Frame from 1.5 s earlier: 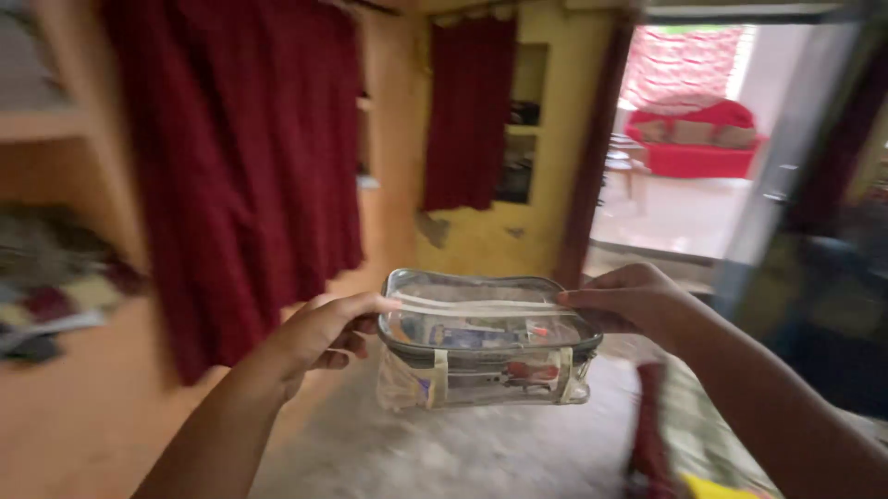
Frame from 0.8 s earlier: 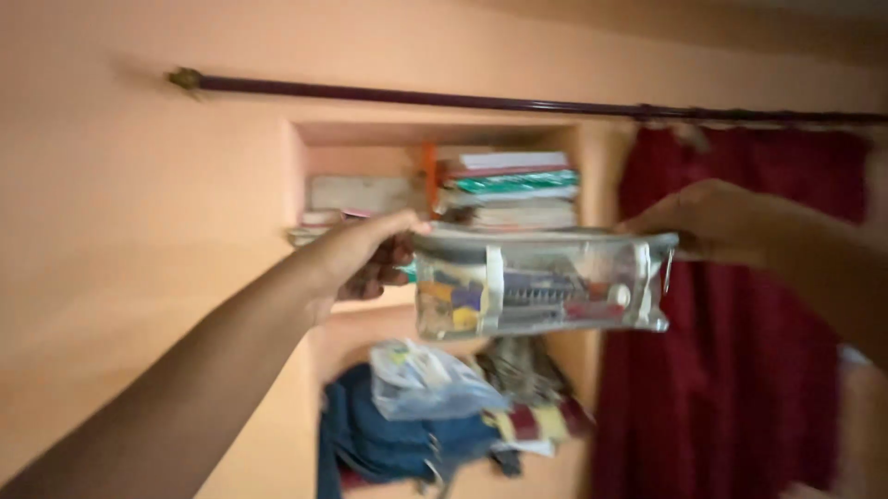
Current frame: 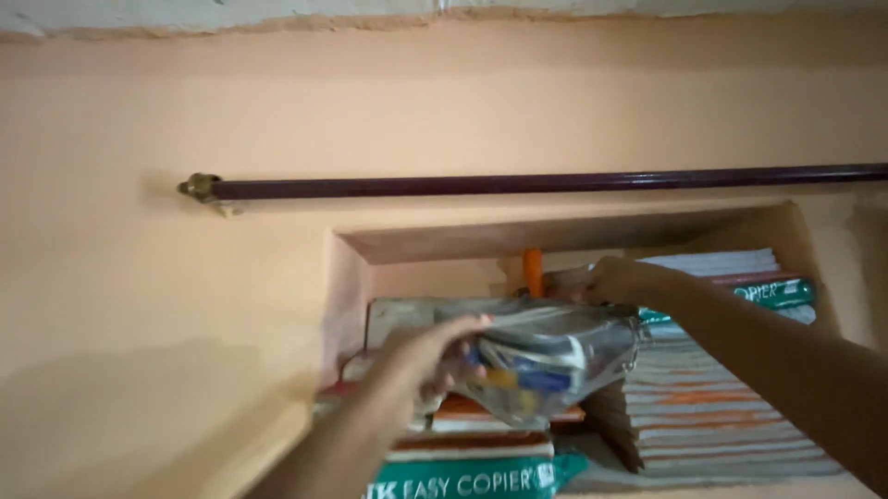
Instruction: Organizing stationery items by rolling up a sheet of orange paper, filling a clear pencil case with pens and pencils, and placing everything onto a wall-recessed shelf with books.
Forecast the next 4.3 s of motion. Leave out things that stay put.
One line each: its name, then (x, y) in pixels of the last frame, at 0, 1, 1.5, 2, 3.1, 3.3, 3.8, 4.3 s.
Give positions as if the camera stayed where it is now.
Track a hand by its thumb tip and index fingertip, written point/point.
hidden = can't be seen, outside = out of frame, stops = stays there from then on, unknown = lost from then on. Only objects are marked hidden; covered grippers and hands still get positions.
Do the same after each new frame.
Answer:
clear zippered pencil case: (552, 358) (542, 369) (538, 364) (510, 362) (491, 341) (526, 353) stops
pink booklet: hidden (458, 361) (444, 358) (402, 355) (417, 342) (419, 340) (416, 322) (436, 312)
small white notepad: hidden hidden hidden hidden hidden hidden (392, 364) (379, 377)
left hand: (478, 327)/(465, 348) (449, 377)/(435, 343) (422, 344)/(418, 352) (362, 342)/(361, 349) (392, 371)/(385, 352) (396, 372)/(379, 346) (392, 356)/(373, 321) (432, 365)/(383, 347)
right hand: (584, 303)/(592, 306) (503, 318)/(499, 313) (500, 307)/(497, 305) (484, 317)/(477, 316) (480, 384)/(469, 322) (448, 376)/(439, 337) (452, 343)/(452, 341) (464, 323)/(465, 317)

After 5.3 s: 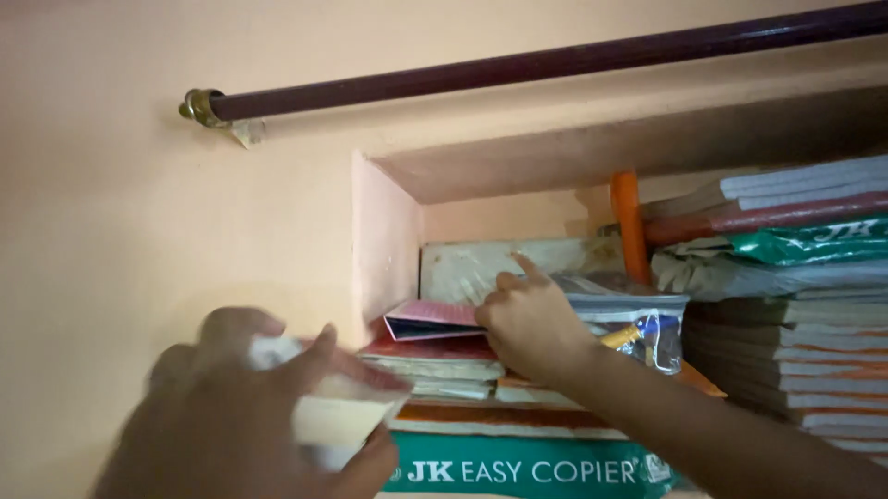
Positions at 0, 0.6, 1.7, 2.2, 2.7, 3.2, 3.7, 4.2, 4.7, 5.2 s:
clear zippered pencil case: (622, 327) (622, 327) (599, 323) (586, 325) (581, 324) (582, 324) (578, 321) (581, 318) (592, 335) (592, 335)
pink booklet: (434, 320) (444, 343) (444, 343) (444, 343) (444, 343) (444, 343) (444, 343) (444, 343) (444, 343) hidden
small white notepad: (333, 409) (423, 235) (501, 316) (461, 322) (462, 319) (473, 319) (481, 318) (478, 306) (478, 306) hidden
left hand: (372, 446)/(323, 348) (442, 256)/(401, 217) (528, 332)/(457, 314) (437, 348)/(442, 307) (460, 325)/(427, 304) (468, 327)/(445, 320) (478, 323)/(454, 310) (547, 323)/(490, 292) (621, 368)/(570, 294) unknown
right hand: (495, 327)/(496, 327) (512, 252)/(514, 250) (622, 351)/(638, 294) (605, 350)/(621, 303) (603, 347)/(628, 288) (601, 341)/(628, 302) (610, 338)/(631, 297) (621, 356)/(643, 326) (717, 392)/(728, 340) unknown

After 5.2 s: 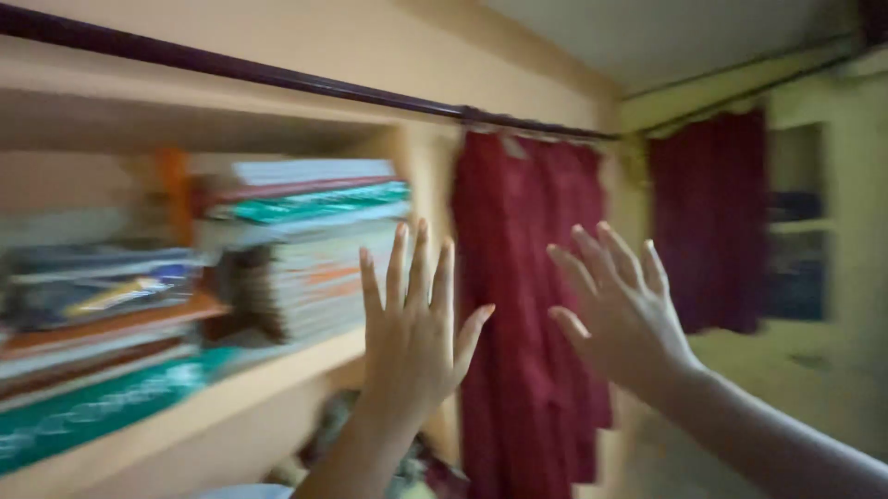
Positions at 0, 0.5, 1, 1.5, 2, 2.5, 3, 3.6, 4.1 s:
left hand: (487, 308)/(440, 238) outside unknown
right hand: (554, 315)/(555, 243) outside unknown

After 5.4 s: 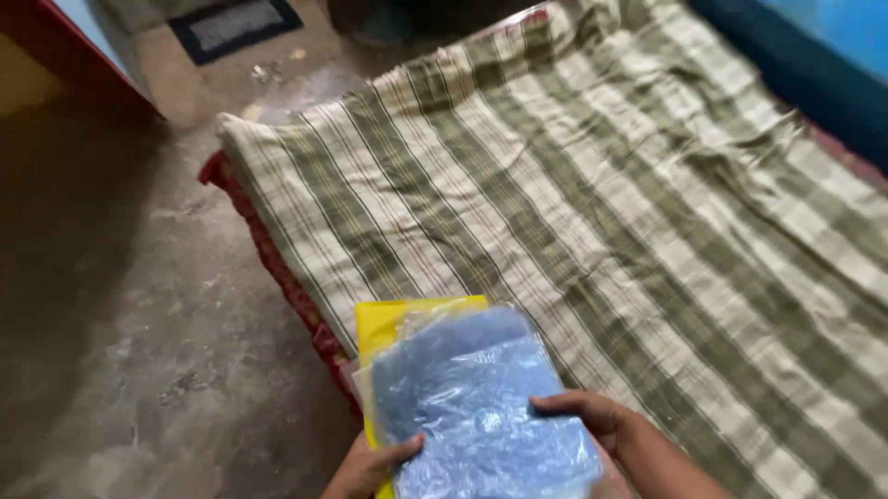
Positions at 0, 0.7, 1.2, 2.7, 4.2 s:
blue plastic bags: (479, 409) outside hidden hidden hidden
yellow and pink carry bags: (395, 340) outside hidden hidden hidden
right hand: (535, 397)/(515, 416) outside unknown

